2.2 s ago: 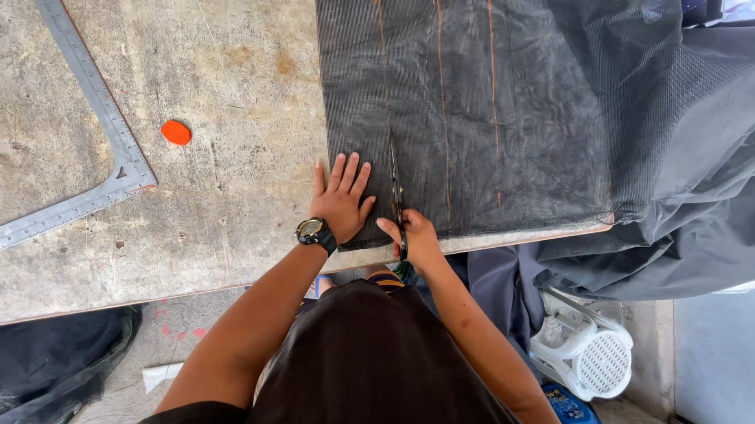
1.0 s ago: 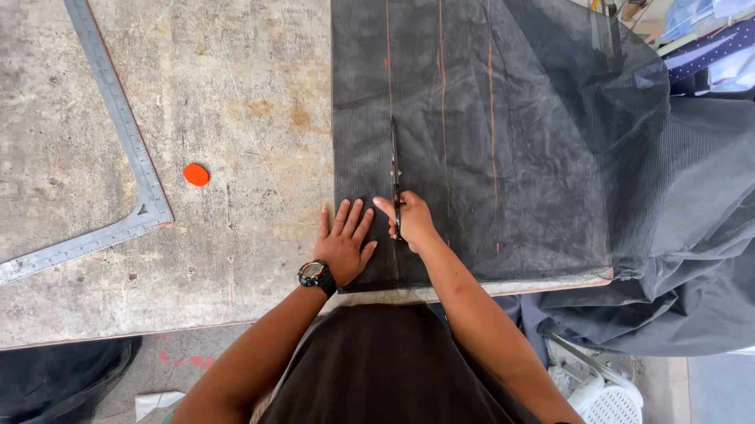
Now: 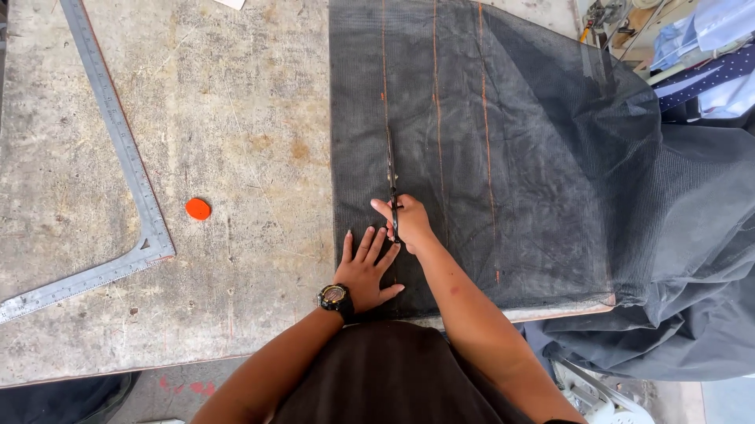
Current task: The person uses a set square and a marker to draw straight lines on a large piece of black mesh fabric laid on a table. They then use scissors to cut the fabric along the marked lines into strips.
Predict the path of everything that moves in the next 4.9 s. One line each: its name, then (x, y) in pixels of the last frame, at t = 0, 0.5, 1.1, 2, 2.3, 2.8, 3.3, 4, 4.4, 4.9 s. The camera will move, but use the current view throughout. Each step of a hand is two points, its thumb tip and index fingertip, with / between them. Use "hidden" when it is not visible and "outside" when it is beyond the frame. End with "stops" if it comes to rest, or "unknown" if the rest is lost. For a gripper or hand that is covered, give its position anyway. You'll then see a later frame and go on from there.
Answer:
black-handled scissors: (393, 186) (393, 155) (390, 113) (387, 74) (386, 66) (388, 82) (385, 42) (383, 38) (421, 173) (487, 368)
right hand: (374, 201)/(387, 206) (373, 165)/(384, 176) (370, 123)/(382, 137) (369, 82)/(375, 97) (366, 79)/(382, 92) (373, 89)/(375, 103) (365, 43)/(374, 66) (362, 53)/(372, 68) (414, 206)/(418, 205) (479, 410)/(486, 396)

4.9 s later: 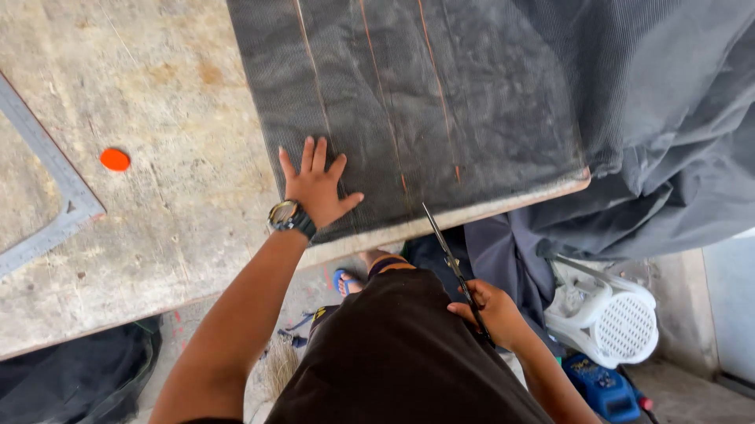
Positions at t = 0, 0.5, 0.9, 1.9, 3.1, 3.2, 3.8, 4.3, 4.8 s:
black-handled scissors: (454, 266) (432, 272) (420, 251) (410, 216) (396, 150) (393, 150) (388, 122) (393, 121) (381, 96)
left hand: (361, 198)/(343, 156) (372, 217)/(354, 160) (372, 218)/(353, 161) (371, 218)/(353, 161) (371, 222)/(353, 162) (371, 223)/(353, 163) (371, 222)/(353, 164) (413, 206)/(393, 147) (408, 209)/(401, 164)
right hand: (448, 306)/(457, 293) (421, 305)/(431, 290) (407, 288)/(420, 279) (398, 243)/(408, 239) (381, 177)/(396, 181) (380, 176)/(395, 179) (371, 148)/(387, 153) (381, 138)/(392, 146) (363, 116)/(379, 124)

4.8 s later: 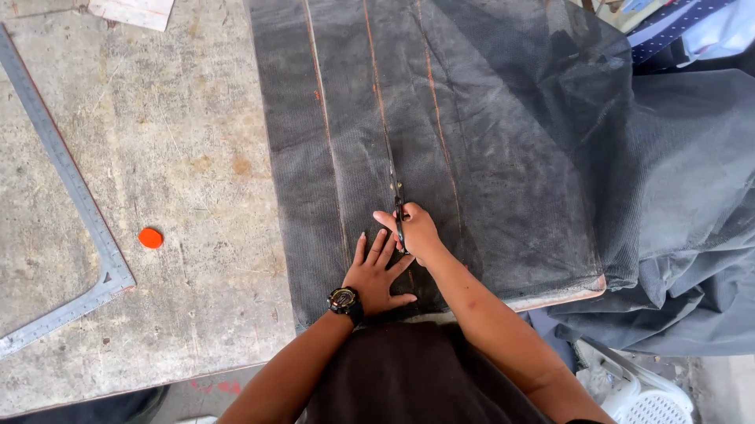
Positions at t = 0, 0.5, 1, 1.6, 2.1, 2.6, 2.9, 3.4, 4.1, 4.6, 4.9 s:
black-handled scissors: (396, 196) (391, 159) (386, 136) (377, 98) (372, 74) (371, 52) (369, 48) (367, 31) (393, 97) (521, 322) (508, 382)
right hand: (377, 215)/(393, 218) (374, 177)/(388, 185) (367, 152)/(383, 160) (361, 112)/(379, 125) (354, 86)/(368, 100) (352, 63)/(369, 79) (350, 57)/(363, 73) (347, 48)/(361, 60) (384, 123)/(392, 129) (513, 366)/(520, 354) outside/(507, 409)

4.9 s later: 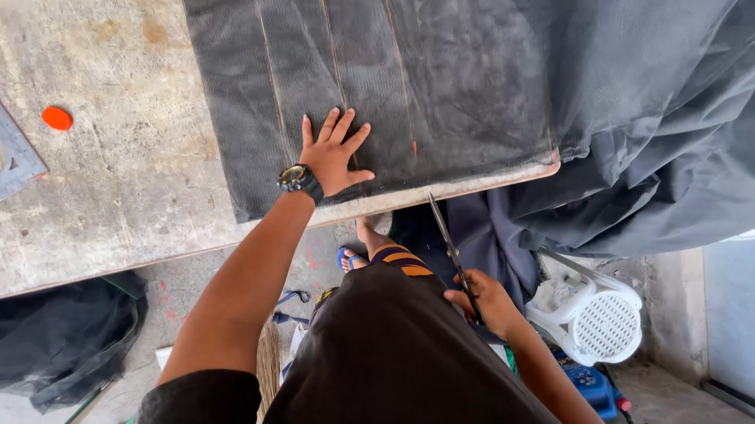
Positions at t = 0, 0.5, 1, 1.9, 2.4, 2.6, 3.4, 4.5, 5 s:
black-handled scissors: (454, 257) (434, 235) (426, 215) (421, 189) (423, 187) (421, 175) (415, 146) (412, 126) (409, 110)
left hand: (371, 177)/(368, 127) (381, 175)/(364, 124) (379, 180)/(363, 125) (380, 180)/(363, 124) (401, 132)/(391, 97) (400, 133)/(393, 97) (396, 133)/(392, 97) stops
right hand: (444, 295)/(453, 283) (421, 271)/(432, 259) (413, 252)/(425, 245) (406, 217)/(419, 214) (408, 219)/(421, 216) (405, 205)/(417, 202) (399, 176)/(411, 175) (393, 154)/(408, 157) (390, 132)/(405, 139)

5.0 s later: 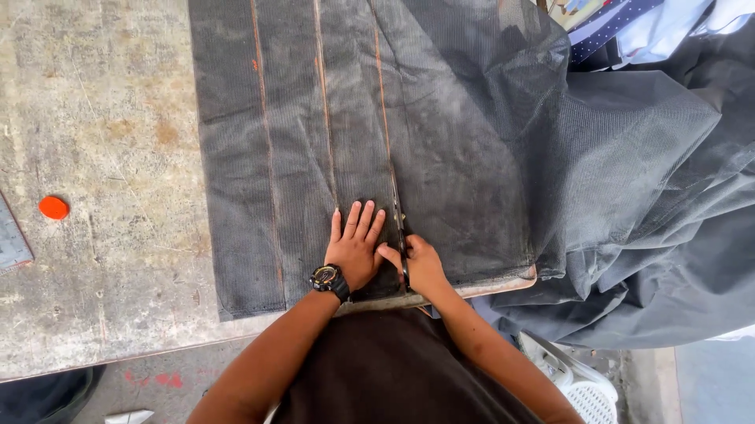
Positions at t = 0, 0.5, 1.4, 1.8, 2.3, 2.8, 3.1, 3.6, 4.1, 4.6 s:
black-handled scissors: (400, 226) (398, 203) (393, 159) (392, 142) (388, 119) (384, 95) (382, 88) (378, 65) (377, 63) (374, 32)
left hand: (384, 244)/(382, 210) (385, 245)/(382, 212) (397, 247)/(382, 213) (407, 242)/(397, 201) (404, 244)/(397, 201) stops
right hand: (381, 247)/(395, 250) (379, 223)/(390, 227) (376, 181)/(390, 188) (372, 156)/(385, 169) (367, 135)/(381, 148) (364, 108)/(378, 124) (363, 103)/(379, 114) (359, 83)/(375, 95) (359, 72)/(372, 92) (351, 36)/(370, 62)

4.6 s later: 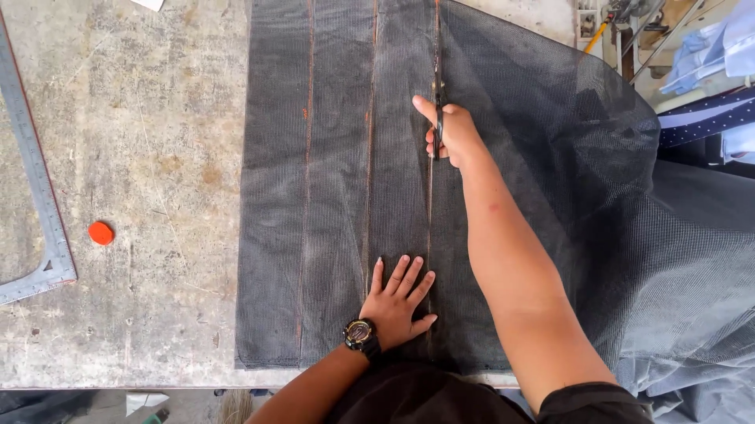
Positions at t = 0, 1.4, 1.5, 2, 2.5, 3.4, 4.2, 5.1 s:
black-handled scissors: (438, 95) (434, 66) (435, 66) (438, 102) (436, 55) (449, 128) (314, 236) (149, 390)
black mesh fabric strips: (337, 177) (337, 177) (337, 177) (337, 177) (337, 177) (337, 177) (290, 239) (207, 334)
left hand: (433, 318)/(432, 273) (437, 316)/(432, 273) (437, 316)/(432, 272) (437, 314)/(432, 270) (437, 317)/(432, 273) (438, 315)/(422, 263) (290, 337)/(275, 297) outside
right hand: (412, 99)/(428, 123) (412, 73)/(421, 90) (411, 78)/(421, 93) (425, 105)/(428, 127) (414, 57)/(423, 85) (422, 163)/(435, 167) (304, 288)/(310, 270) outside/(175, 391)

